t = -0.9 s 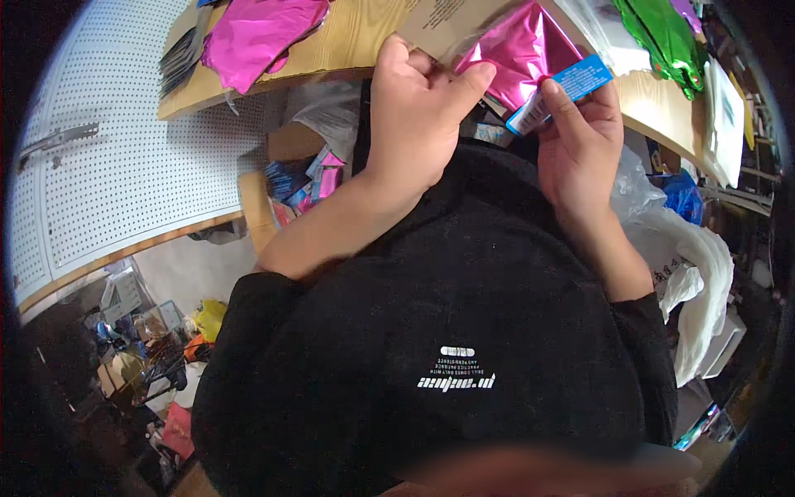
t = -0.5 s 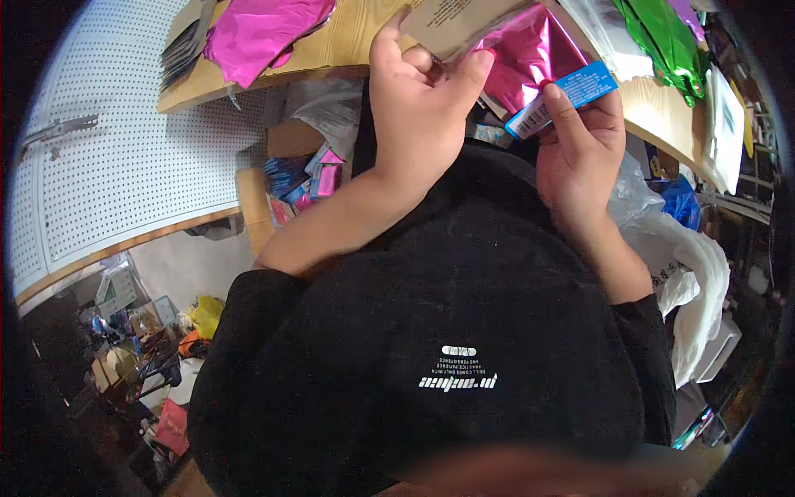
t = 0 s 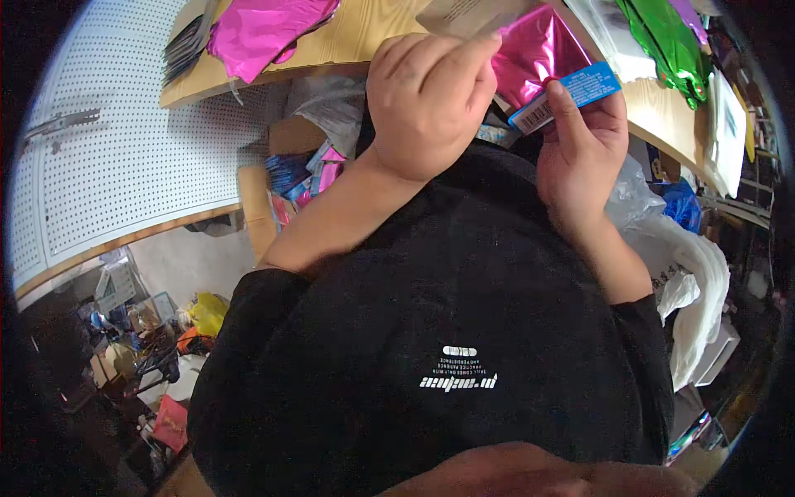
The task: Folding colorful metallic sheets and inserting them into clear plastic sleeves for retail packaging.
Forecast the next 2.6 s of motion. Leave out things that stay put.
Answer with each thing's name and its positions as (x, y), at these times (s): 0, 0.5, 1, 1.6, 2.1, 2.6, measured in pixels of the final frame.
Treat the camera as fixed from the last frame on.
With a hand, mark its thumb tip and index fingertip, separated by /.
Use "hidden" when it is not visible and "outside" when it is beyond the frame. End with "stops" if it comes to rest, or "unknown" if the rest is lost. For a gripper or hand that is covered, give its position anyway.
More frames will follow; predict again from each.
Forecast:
folded pink metallic sheet: (532, 56) (525, 52) (508, 50) (494, 41) (491, 38) (499, 29)
blue and brown packaging card with barcode: (566, 96) (565, 91) (548, 88) (533, 80) (536, 76) (534, 73)
left hand: (480, 52)/(490, 46) (494, 81)/(476, 54) (481, 57)/(465, 36) (486, 64)/(458, 32) (496, 77)/(452, 41) (488, 70)/(503, 52)
right hand: (560, 86)/(576, 73) (562, 80)/(571, 70) (538, 77)/(539, 69) (532, 75)/(532, 62) (523, 76)/(531, 59) (525, 80)/(532, 55)

